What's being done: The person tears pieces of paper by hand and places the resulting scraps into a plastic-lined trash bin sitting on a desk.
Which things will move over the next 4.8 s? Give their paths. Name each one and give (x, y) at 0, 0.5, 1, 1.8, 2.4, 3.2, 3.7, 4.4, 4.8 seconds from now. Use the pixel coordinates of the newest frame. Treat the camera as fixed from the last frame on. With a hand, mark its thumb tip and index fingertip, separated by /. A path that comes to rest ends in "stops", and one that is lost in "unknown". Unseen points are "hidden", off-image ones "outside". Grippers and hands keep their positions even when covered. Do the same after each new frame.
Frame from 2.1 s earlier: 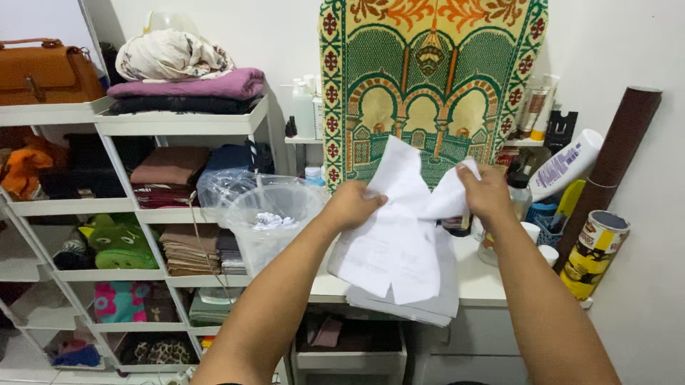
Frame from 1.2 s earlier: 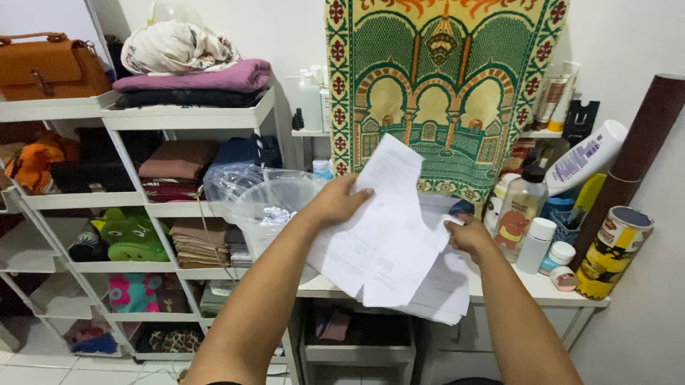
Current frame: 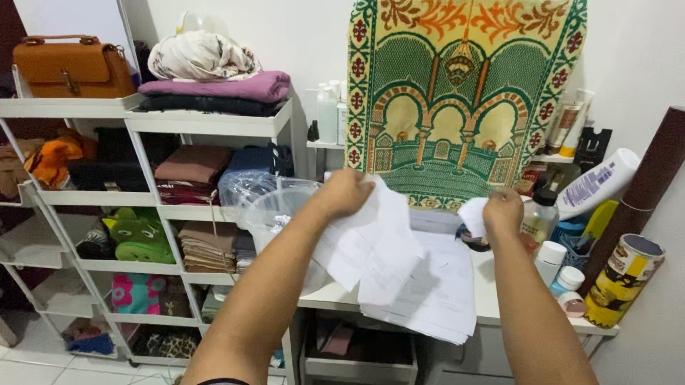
white paper sheet: (372, 237) (381, 223) (388, 222) (385, 243) (370, 215) (367, 189) (387, 208) (411, 238) (374, 210)
torn white paper scrap: hidden hidden hidden hidden (449, 207) (443, 241) (430, 251) hidden hidden
left hand: (371, 185)/(362, 183) (369, 186)/(369, 186) (385, 197)/(379, 195) (392, 206)/(382, 208) (353, 180)/(344, 183) (342, 165)/(343, 173) (365, 178)/(362, 195) (409, 197)/(399, 203) (350, 173)/(348, 180)
right hand: (490, 193)/(491, 193) (455, 211)/(461, 215) (419, 184)/(425, 188) (398, 195)/(402, 197) (482, 180)/(485, 179) (473, 217)/(472, 218) (432, 184)/(441, 167) (426, 198)/(427, 203) (503, 208)/(497, 210)

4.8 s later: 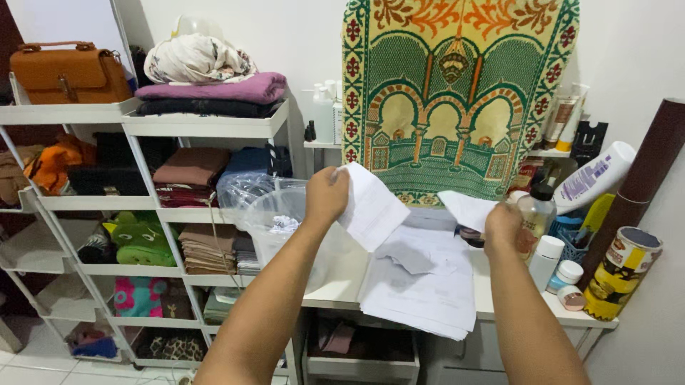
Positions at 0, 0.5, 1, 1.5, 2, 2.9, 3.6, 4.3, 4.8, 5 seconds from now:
white paper sheet: (370, 207) (398, 209) (407, 229) (406, 218) (383, 206) (421, 220) (440, 217) hidden hidden hidden
torn white paper scrap: hidden hidden hidden hidden (422, 234) hidden hidden hidden (417, 266) (417, 266)
torn white paper scrap: (468, 210) (420, 256) hidden hidden hidden hidden hidden hidden hidden hidden
left hand: (345, 171)/(344, 179) (366, 192)/(361, 185) (393, 199)/(391, 189) (397, 201)/(392, 201) (358, 184)/(357, 187) (418, 220)/(424, 206) (432, 243)/(443, 227) (446, 221)/(448, 219) (401, 184)/(409, 216) (412, 187)/(421, 193)
right hand: (500, 203)/(494, 205) (453, 190)/(449, 194) (415, 199)/(417, 197) (433, 190)/(435, 192) (449, 225)/(451, 222) (436, 202)/(430, 198) (460, 212)/(439, 215) (488, 207)/(427, 198) (484, 216)/(449, 214) (478, 218)/(447, 215)

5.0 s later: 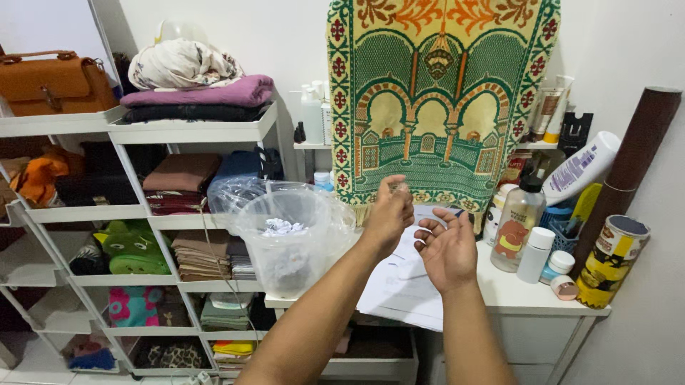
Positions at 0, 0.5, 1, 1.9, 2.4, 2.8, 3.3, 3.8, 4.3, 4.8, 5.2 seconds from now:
torn white paper scrap: (407, 264) (407, 264) (407, 264) (407, 264) (408, 255) (407, 230) (410, 222) (433, 219) (431, 219) (416, 224) hidden
left hand: (400, 186)/(410, 192) (393, 191)/(394, 183) (345, 180)/(368, 172) (344, 192)/(341, 191) (396, 267)/(390, 257) (398, 274)/(387, 264) (416, 230)/(409, 208) (431, 220)/(434, 213) (419, 219)/(422, 218) (404, 221)/(424, 218) (387, 201)/(392, 224)
right hand: (466, 214)/(436, 212) (426, 221)/(423, 213) (352, 220)/(352, 198) (382, 196)/(386, 190) (412, 269)/(426, 236) (424, 245)/(426, 235) (421, 227)/(421, 216) (444, 220)/(431, 214) (442, 223)/(432, 213) (424, 221)/(427, 223) (418, 243)/(437, 230)

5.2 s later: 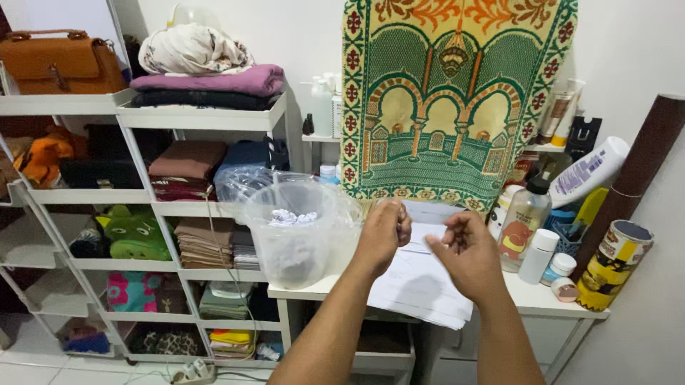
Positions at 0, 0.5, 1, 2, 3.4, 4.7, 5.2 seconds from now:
torn white paper scrap: hidden hidden hidden (407, 230) (440, 213) (429, 219) (440, 219)
left hand: (400, 196)/(404, 219) (392, 184)/(393, 207) (343, 181)/(334, 201) (387, 201)/(384, 190) (432, 185)/(429, 196) (415, 185)/(417, 162) (436, 210)/(447, 191)
right hand: (429, 239)/(449, 227) (423, 237)/(429, 232) (405, 223)/(411, 222) (417, 224)/(424, 213) (459, 185)/(451, 183) (454, 214)/(428, 202) (466, 201)/(433, 197)

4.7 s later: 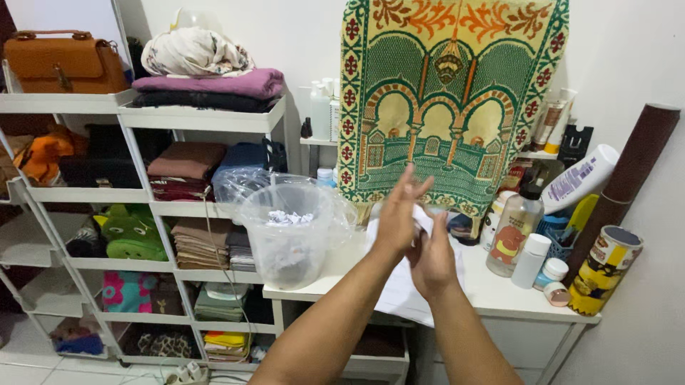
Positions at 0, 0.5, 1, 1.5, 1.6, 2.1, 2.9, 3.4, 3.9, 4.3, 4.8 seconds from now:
torn white paper scrap: (422, 221) (432, 222) (404, 212) (422, 217) (419, 214) (379, 208) (299, 184) (312, 176) hidden hidden hidden
left hand: (407, 188)/(410, 166) (427, 211)/(438, 193) (420, 206)/(414, 219) (416, 202)/(413, 230) (413, 201)/(410, 229) (371, 189)/(377, 221) (299, 187)/(282, 173) (280, 173)/(285, 180) (302, 181)/(299, 173) (399, 212)/(395, 204) (405, 269)/(389, 248)
right hand: (444, 216)/(420, 204) (457, 204)/(426, 199) (451, 218)/(404, 238) (425, 219)/(419, 237) (417, 215)/(415, 233) (366, 213)/(376, 207) (293, 181)/(302, 187) (305, 181)/(314, 184) (334, 179)/(346, 178) (427, 226)/(435, 222) (431, 250)/(433, 244)

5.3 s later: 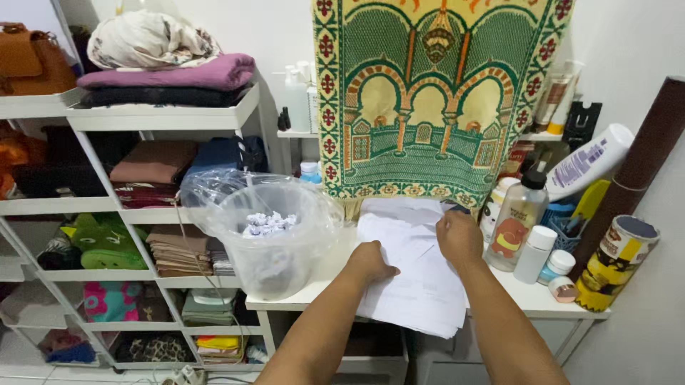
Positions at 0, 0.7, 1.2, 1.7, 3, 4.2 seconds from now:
torn white paper scrap: (420, 231) (418, 213) (444, 247) hidden hidden hidden
left hand: (395, 275)/(374, 252) (403, 191)/(411, 197) (426, 213)/(431, 212) (448, 239)/(458, 206) (386, 179)/(401, 208) (394, 190)/(399, 203)
right hand: (441, 220)/(445, 223) (434, 214)/(438, 211) (465, 213)/(419, 199) (474, 215)/(431, 209) (442, 237)/(434, 221) (432, 257)/(450, 213)

